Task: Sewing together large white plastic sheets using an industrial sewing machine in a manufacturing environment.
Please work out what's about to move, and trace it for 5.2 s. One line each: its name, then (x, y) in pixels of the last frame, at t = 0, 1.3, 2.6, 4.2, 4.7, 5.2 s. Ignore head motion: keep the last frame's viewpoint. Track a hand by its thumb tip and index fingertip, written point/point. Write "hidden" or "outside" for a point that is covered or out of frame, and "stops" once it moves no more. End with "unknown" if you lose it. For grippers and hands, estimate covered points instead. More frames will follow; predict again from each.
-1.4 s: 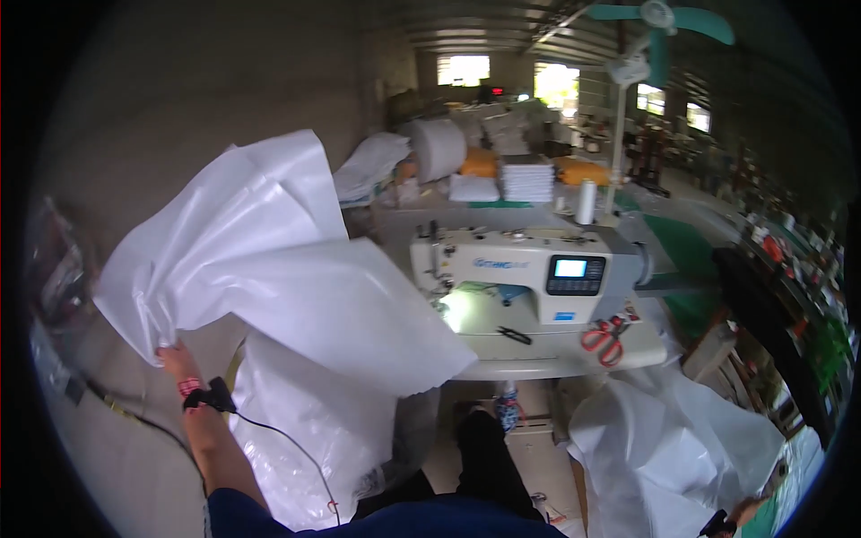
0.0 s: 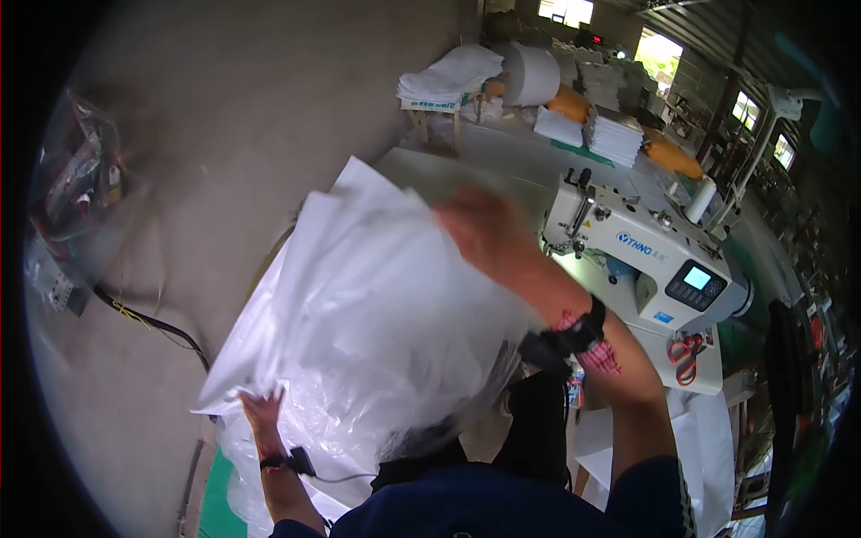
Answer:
white woven plastic sheet: (336, 289) (416, 308) (430, 316) (423, 328) (411, 316) (404, 317)
clear plastic liner: (451, 336) (450, 381) (468, 374) (477, 365) (486, 358) (475, 364)
left hand: (236, 393)/(250, 378) (517, 251)/(521, 225) (533, 269)/(532, 266) (541, 271)/(537, 272) (543, 270)/(541, 271) (543, 270)/(533, 273)
right hand: (445, 228)/(435, 215) (498, 333)/(488, 323) (542, 282)/(529, 286) (533, 333)/(537, 331) (541, 279)/(532, 286) (534, 295)/(535, 291)

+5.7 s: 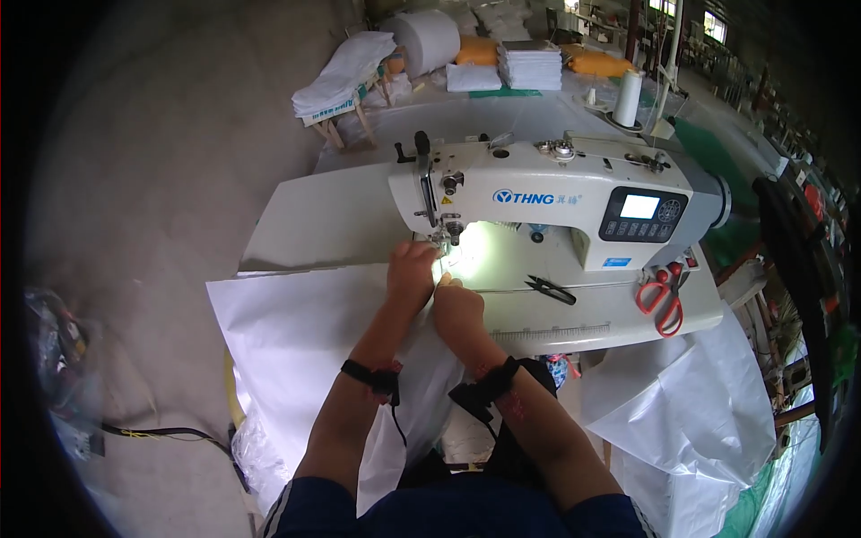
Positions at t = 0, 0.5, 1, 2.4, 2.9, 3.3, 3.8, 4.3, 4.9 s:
white woven plastic sheet: (316, 356) (315, 354) (318, 359) (325, 361) (324, 356) (331, 357) (336, 364) (323, 362) (324, 311)
clear plastic liner: (428, 377) (426, 377) (424, 379) (424, 376) (423, 359) (413, 365) (398, 372) (389, 383) (376, 344)
left hand: (444, 267)/(440, 259) (440, 273)/(443, 263) (437, 270)/(441, 264) (450, 283)/(445, 280) (445, 270)/(440, 266) (379, 299)/(379, 299) (327, 237)/(327, 237) (317, 358)/(311, 331) (327, 257)/(322, 236)
right hand: (446, 298)/(448, 286) (444, 289)/(446, 281) (443, 285)/(444, 285) (469, 223)/(461, 234) (467, 262)/(461, 260) (464, 390)/(462, 386) (438, 412)/(434, 405) (420, 447)/(402, 422) (384, 458)/(387, 452)

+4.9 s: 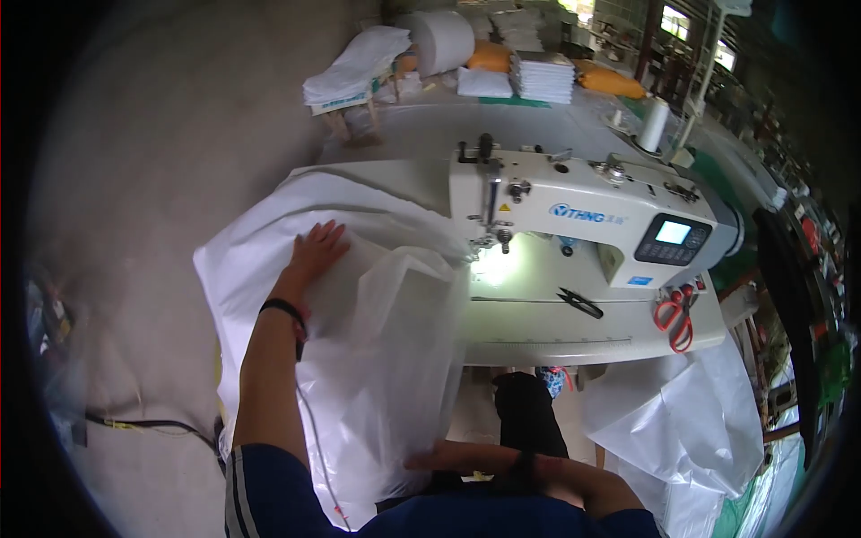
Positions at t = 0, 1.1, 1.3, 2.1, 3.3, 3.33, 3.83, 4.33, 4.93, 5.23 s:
white woven plastic sheet: (343, 309) (336, 423) (336, 423) (330, 362) (338, 355) (343, 355) (338, 343) (346, 368) (356, 380) (362, 383)
clear plastic liner: (410, 350) (401, 433) (401, 433) (417, 385) (412, 392) (411, 391) (416, 396) (414, 405) (424, 411) (423, 407)
left hand: (345, 251)/(340, 229) (134, 336)/(166, 283) (129, 380)/(177, 290) (398, 391)/(385, 370) (275, 288)/(297, 282) (277, 290)/(298, 285) (360, 379)/(350, 365) (391, 464)/(371, 469) (344, 427)/(340, 423) (352, 404)/(346, 405)
right hand: (406, 467)/(405, 460) (442, 497)/(442, 483) (375, 493)/(363, 464) (443, 441)/(459, 428) (435, 450)/(437, 449) (438, 448)/(442, 447) (464, 442)/(460, 440) (446, 424)/(459, 407) (488, 387)/(484, 395) (479, 369)/(479, 368)

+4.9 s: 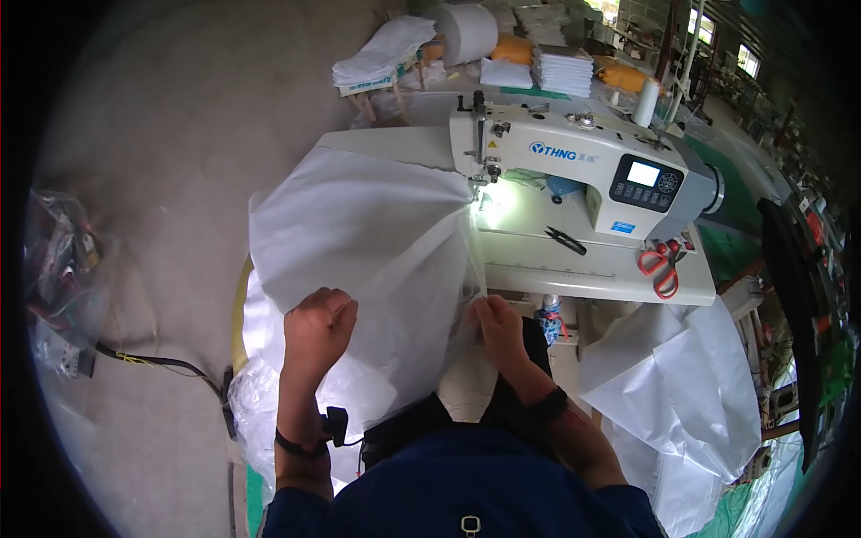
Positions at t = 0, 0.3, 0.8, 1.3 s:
left hand: (346, 307)/(343, 304) (356, 262)/(352, 262) (383, 333)/(387, 334) (366, 313)/(368, 313)
right hand: (477, 301)/(474, 310) (467, 271)/(467, 273) (378, 392)/(366, 377) (360, 340)/(358, 330)

